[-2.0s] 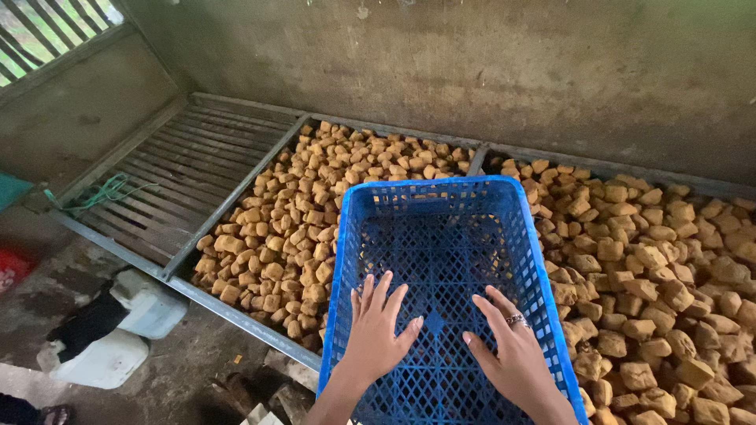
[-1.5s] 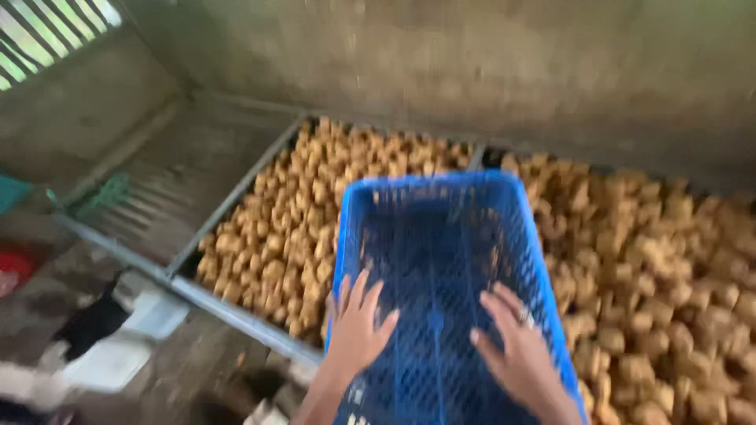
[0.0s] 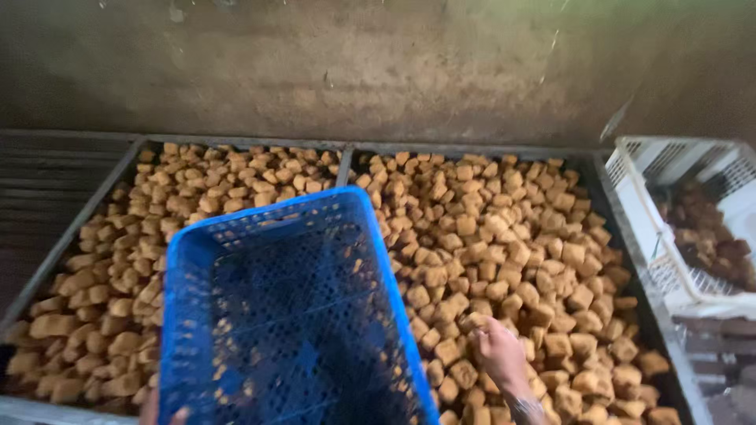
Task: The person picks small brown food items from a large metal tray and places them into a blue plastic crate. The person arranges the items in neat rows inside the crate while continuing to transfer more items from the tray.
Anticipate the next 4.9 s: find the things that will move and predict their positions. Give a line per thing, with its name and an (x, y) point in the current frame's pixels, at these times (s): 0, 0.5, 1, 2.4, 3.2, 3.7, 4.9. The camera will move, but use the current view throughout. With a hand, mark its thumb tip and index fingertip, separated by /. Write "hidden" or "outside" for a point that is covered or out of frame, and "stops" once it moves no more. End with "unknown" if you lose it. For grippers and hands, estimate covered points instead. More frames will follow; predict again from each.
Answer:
blue plastic crate: (298, 342) (283, 320) (280, 315) (280, 322) (288, 333) stops
bunch of fried tofu cubes: hidden hidden (527, 344) (464, 339) (452, 292) (430, 274) outside
left hand: (187, 390)/(170, 359) (182, 374)/(176, 337) (189, 362)/(183, 322) (166, 390)/(144, 367) (185, 381)/(161, 363) outside outside
right hand: (481, 333)/(485, 322) (663, 295)/(650, 283) (519, 363)/(532, 357) (473, 357)/(468, 336) (449, 311)/(456, 284) (444, 285)/(426, 267) outside

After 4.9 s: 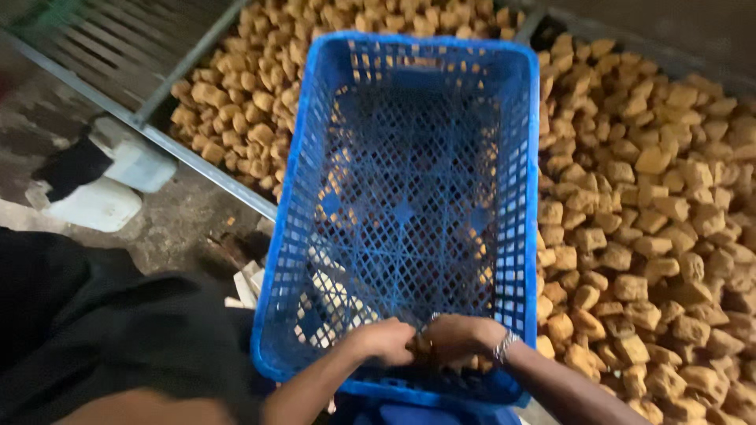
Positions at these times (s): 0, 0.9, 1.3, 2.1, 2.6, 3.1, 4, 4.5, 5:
bunch of fried tofu cubes: (446, 354) (449, 355) (441, 352) (443, 335) (438, 352) (434, 350) (426, 348) (444, 350) (444, 350)
bunch of fried tofu cubes: hidden hidden (586, 332) (543, 324) (564, 295) (543, 254) (539, 266) (522, 233) (366, 294)
left hand: (408, 360)/(408, 356) (408, 353)/(407, 340) (399, 343)/(397, 334) (404, 337)/(402, 327) (395, 350)/(392, 346) (394, 353)/(390, 341) (398, 346)/(397, 323) (392, 318)/(389, 292) (341, 282)/(340, 267)
right hand: (431, 363)/(443, 368) (554, 297)/(549, 292) (565, 334)/(586, 332) (535, 337)/(548, 327) (553, 297)/(576, 292) (529, 267)/(548, 252) (534, 279)/(556, 250) (522, 239)/(522, 231) (390, 305)/(371, 286)

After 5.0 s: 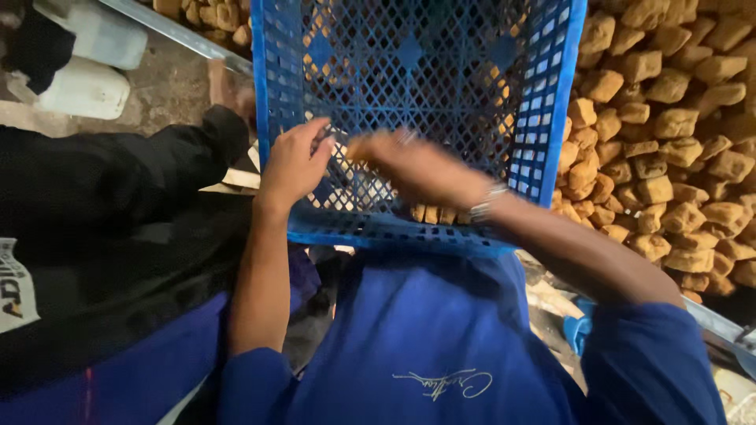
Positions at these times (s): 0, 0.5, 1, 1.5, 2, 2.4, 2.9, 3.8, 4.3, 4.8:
blue plastic crate: (409, 71) (409, 71) (409, 71) (409, 71) (409, 71) (400, 61) (381, 73) (457, 73) (544, 76) (493, 54)
bunch of fried tofu cubes: (369, 151) (364, 187) (344, 192) (391, 185) (399, 204) stops
bunch of fried tofu cubes: hidden hidden hidden (589, 150) (556, 149) (451, 107) (298, 210) (371, 211) stops
bunch of fried tofu cubes: hidden hidden hidden hidden hidden hidden hidden (732, 245) (690, 206) (694, 174)
left hand: (332, 142)/(328, 123) (334, 181)/(339, 180) (328, 195)/(333, 184) (347, 180)/(336, 173) (361, 158)/(349, 135) (251, 132)/(244, 119) (249, 155)/(235, 136) (432, 144)/(432, 124) (597, 235)/(620, 211) (577, 233)/(596, 211)
right hand: (394, 165)/(367, 145) (385, 196)/(370, 176) (344, 191)/(348, 184) (588, 147)/(608, 132) (551, 159)/(579, 139) (460, 134)/(453, 118) (305, 222)/(290, 205) (711, 230)/(721, 234) (651, 209)/(671, 198) (673, 169)/(707, 158)

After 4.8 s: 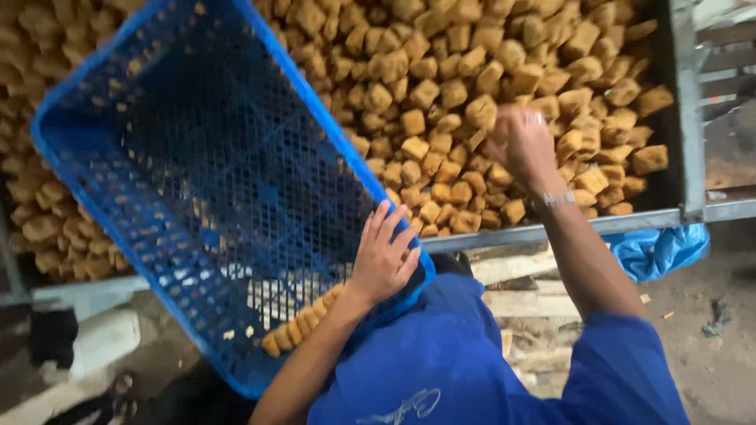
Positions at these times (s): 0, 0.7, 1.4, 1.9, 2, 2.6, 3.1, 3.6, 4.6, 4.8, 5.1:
blue plastic crate: (236, 198) (231, 193) (238, 196) (239, 193) (233, 191) (252, 184) stops
bunch of fried tofu cubes: (501, 132) (408, 133) (400, 152) (395, 147) (394, 134) (324, 221) (353, 250) (361, 247) (376, 241) stops
bunch of fried tofu cubes: hidden hidden hidden hidden hidden hidden hidden hidden (461, 164) (460, 152) (445, 155)
left hand: (417, 250)/(416, 226) (414, 250)/(413, 227) (413, 257)/(414, 232) (411, 267)/(411, 242) (410, 268)/(410, 241) (281, 237)/(279, 226) (337, 252)/(338, 247) (343, 263)/(341, 249) (351, 263)/(343, 242) stops
right hand: (485, 139)/(497, 116) (418, 144)/(412, 122) (399, 165)/(402, 139) (392, 165)/(390, 140) (396, 163)/(392, 135) (366, 224)/(336, 226) (359, 238)/(364, 236) (342, 255)/(338, 247) (454, 170)/(471, 159) (449, 170)/(468, 152) (440, 173)/(451, 157)

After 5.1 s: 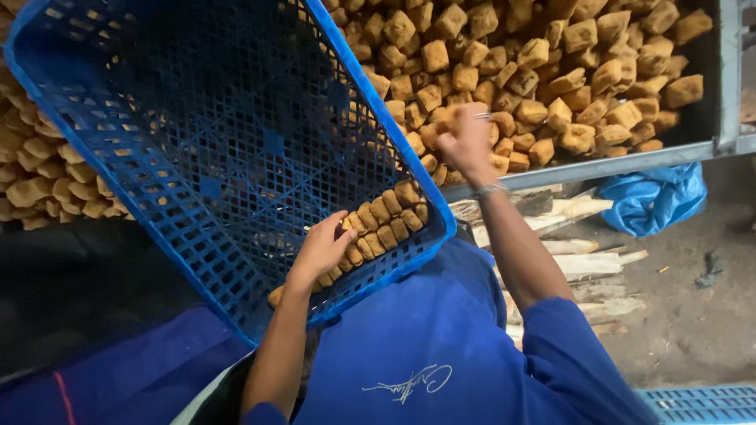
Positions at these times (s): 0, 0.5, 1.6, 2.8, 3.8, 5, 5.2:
bunch of fried tofu cubes: (451, 118) (478, 95) (449, 34) (428, 52) (280, 266) (310, 241) (311, 242)
bunch of fried tofu cubes: hidden hidden hidden hidden hidden (454, 86) (433, 107)
left hand: (353, 236)/(345, 215) (349, 236)/(339, 215) (344, 234)/(332, 216) (321, 228)/(302, 206) (259, 253)/(272, 264) (281, 248)/(264, 246) (270, 246)/(254, 242)
right hand: (445, 138)/(457, 120) (446, 103)/(468, 89) (421, 61)/(464, 18) (385, 103)/(427, 49) (291, 268)/(289, 261) (448, 93)/(451, 76) (431, 109)/(437, 98)

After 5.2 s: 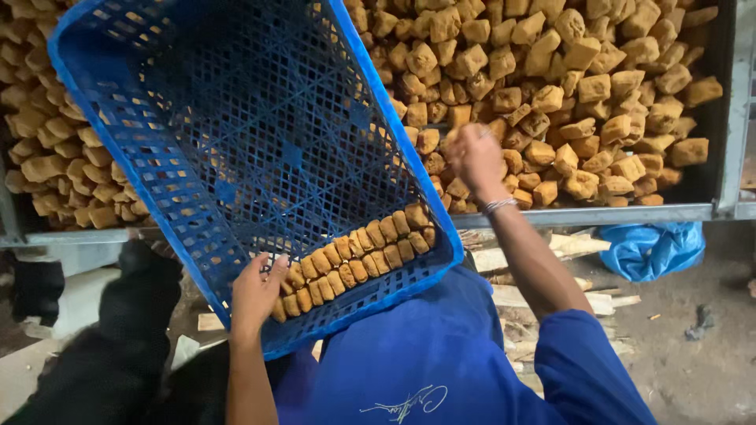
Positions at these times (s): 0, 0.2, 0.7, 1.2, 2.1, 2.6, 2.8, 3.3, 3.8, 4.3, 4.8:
blue plastic crate: (266, 156) (266, 156) (266, 156) (293, 157) (265, 155) (256, 155) stops
bunch of fried tofu cubes: (458, 142) (445, 150) (455, 142) (247, 284) (275, 293) stops
bunch of fried tofu cubes: hidden hidden hidden hidden hidden (674, 135) (658, 118) (608, 85) (641, 18) outside (421, 1)
left hand: (286, 259)/(268, 253) (280, 254)/(264, 247) (242, 263)/(239, 255) (209, 287)/(201, 278) (220, 256)/(205, 255) (296, 229)/(280, 215) (308, 229)/(294, 214) (348, 236)/(338, 220) (357, 258)/(348, 240) (367, 258)/(357, 240) (372, 238)/(363, 221)
right hand: (456, 143)/(463, 133) (441, 154)/(445, 143) (459, 134)/(463, 120) (267, 288)/(254, 281) (341, 247)/(326, 231) (651, 150)/(661, 141) (644, 118)/(657, 117) (592, 102)/(602, 86) (605, 31)/(635, 9) (544, 30)/outside (423, 33)/outside

